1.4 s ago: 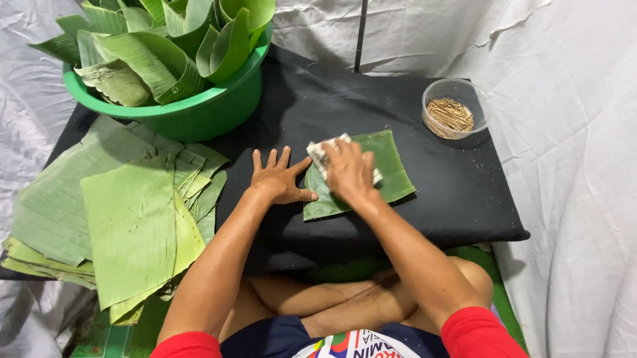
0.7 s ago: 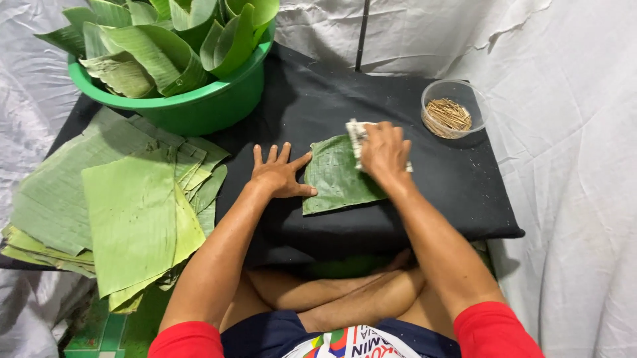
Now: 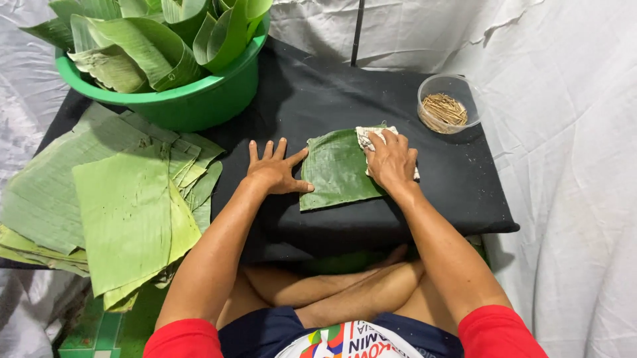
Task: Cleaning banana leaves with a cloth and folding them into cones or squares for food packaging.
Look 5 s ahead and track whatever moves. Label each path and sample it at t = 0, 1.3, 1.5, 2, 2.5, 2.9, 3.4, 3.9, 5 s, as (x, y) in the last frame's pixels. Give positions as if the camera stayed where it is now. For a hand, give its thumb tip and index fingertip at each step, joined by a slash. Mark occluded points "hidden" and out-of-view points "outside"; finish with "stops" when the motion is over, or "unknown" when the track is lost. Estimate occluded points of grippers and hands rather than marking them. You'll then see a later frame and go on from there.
white checked cloth: (382, 149) (340, 159) (342, 146) (380, 139) (384, 162) (358, 164) (388, 166) (342, 149) (389, 138)
left hand: (314, 187)/(303, 152) (316, 188)/(305, 155) (319, 188)/(305, 156) (316, 190)/(305, 156) (318, 189)/(307, 155) (317, 191)/(306, 156) (318, 190)/(307, 154) (315, 190)/(323, 164) (319, 208)/(318, 155)
right hand: (367, 151)/(371, 136) (325, 169)/(326, 150) (326, 165)/(327, 146) (373, 143)/(371, 129) (373, 170)/(377, 153) (345, 172)/(344, 157) (378, 171)/(379, 157) (328, 158)/(329, 141) (376, 144)/(378, 129)

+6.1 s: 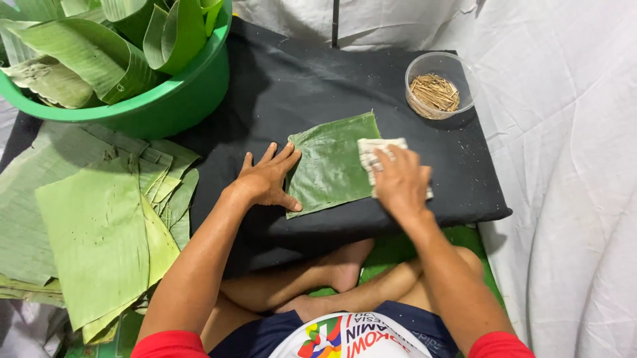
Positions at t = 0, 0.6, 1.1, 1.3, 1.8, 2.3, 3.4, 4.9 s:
white checked cloth: (388, 165) (428, 172) stops
square banana leaf piece: (340, 163) (343, 162) (334, 155) (334, 145) (326, 139) (321, 160) (328, 161) (333, 173)
left hand: (302, 213)/(296, 152) (320, 188)/(311, 154) (326, 195)/(325, 181) (312, 180)/(313, 173) (274, 134)/(280, 133) (291, 170)/(279, 151) (279, 167)/(261, 150) (328, 188)/(323, 163)
right hand: (376, 168)/(376, 153) (363, 132)/(376, 107) (370, 125)/(376, 123) (378, 117)/(381, 115) (380, 130)/(379, 126) (353, 168)/(366, 143) (377, 154)/(375, 150) (366, 163)/(370, 139)

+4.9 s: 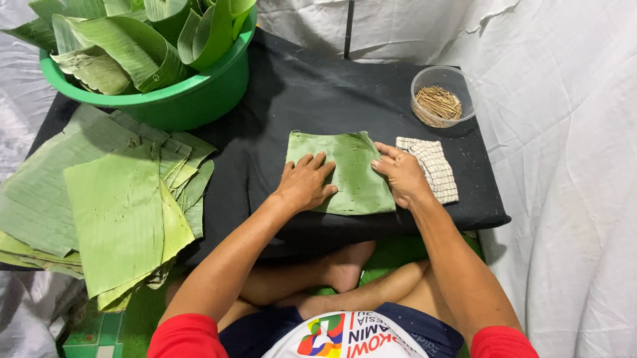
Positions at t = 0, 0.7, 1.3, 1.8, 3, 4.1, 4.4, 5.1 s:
square banana leaf piece: (340, 173) (340, 169) (344, 166) (336, 175) (340, 179) (348, 136) (352, 137) (352, 173)
left hand: (335, 187)/(332, 163) (341, 183)/(334, 158) (337, 179)/(330, 153) (334, 176)/(324, 143) (323, 163)/(339, 147) (340, 152)/(336, 138) (345, 171)/(335, 138) (328, 167)/(342, 115)
right hand: (372, 165)/(378, 143) (377, 173)/(372, 150) (365, 147)/(367, 132) (365, 158)/(340, 152) (375, 162)/(365, 158) (365, 176)/(369, 153) (340, 170)/(356, 144) (349, 182)/(348, 148)

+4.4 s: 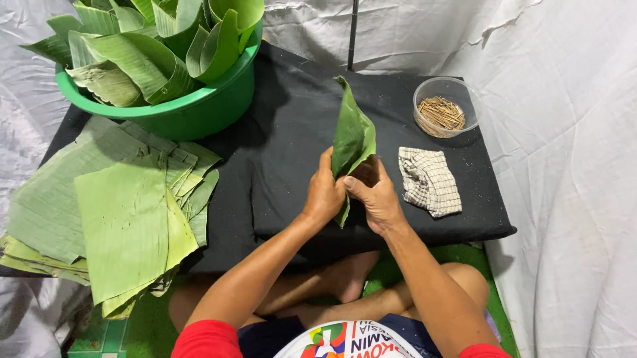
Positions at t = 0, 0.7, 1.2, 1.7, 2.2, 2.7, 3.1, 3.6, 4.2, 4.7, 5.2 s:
square banana leaf piece: (351, 147) (351, 182) (350, 193) (342, 187) (339, 189) (336, 190) (339, 187) (340, 184) (334, 173) (336, 169) (337, 176)
left hand: (345, 180)/(335, 148) (328, 177)/(341, 126) (325, 175)/(344, 140) (328, 188)/(337, 148) (324, 176)/(332, 140) (325, 184)/(336, 142) (319, 177)/(329, 138) (343, 173)/(337, 131) (327, 167)/(321, 124) (331, 169)/(325, 122) (344, 168)/(329, 125)
right hand: (340, 180)/(356, 153) (348, 192)/(348, 158) (335, 206)/(350, 154) (335, 209)/(341, 162) (338, 217)/(335, 164) (331, 217)/(330, 168) (331, 211)/(338, 162) (329, 209)/(343, 160) (337, 210)/(345, 157) stops

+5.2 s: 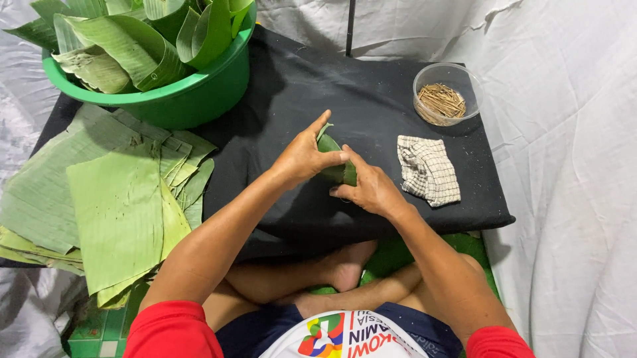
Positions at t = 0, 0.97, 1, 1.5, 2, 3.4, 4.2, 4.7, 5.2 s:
square banana leaf piece: (337, 166) (341, 152) (340, 152) (341, 156) (376, 133) (373, 137) stops
left hand: (345, 159)/(329, 114) (338, 160)/(331, 105) (336, 162)/(333, 107) (344, 155)/(336, 107) (370, 162)/(342, 132) (377, 156)/(364, 144) stops
right hand: (335, 197)/(344, 148) (343, 178)/(343, 149) (344, 178)/(344, 149) (338, 180)/(341, 149) (370, 139)/(369, 141) (438, 109)/(436, 106) (454, 94)/(453, 92) (452, 99)/(454, 101) (459, 96)/(455, 92)

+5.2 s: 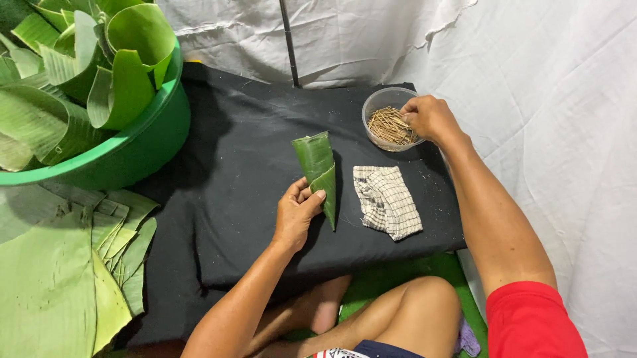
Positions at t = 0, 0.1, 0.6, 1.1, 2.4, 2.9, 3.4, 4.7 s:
square banana leaf piece: (320, 174) (317, 172) (294, 175) (281, 180) (285, 183) (286, 184) (290, 185) (295, 185)
wooden toothpick: hidden hidden (311, 193) (293, 208) (296, 211) stops
left hand: (323, 194)/(311, 178) (322, 193)/(310, 177) (297, 196)/(291, 180) (279, 206)/(270, 182) (286, 212)/(276, 188) (288, 213)/(277, 187) (281, 210)/(257, 174) (281, 211)/(265, 178)
right hand: (404, 120)/(400, 115) (401, 117)/(397, 111) (320, 201)/(317, 195) (304, 216)/(300, 211) (304, 218)/(300, 213) stops

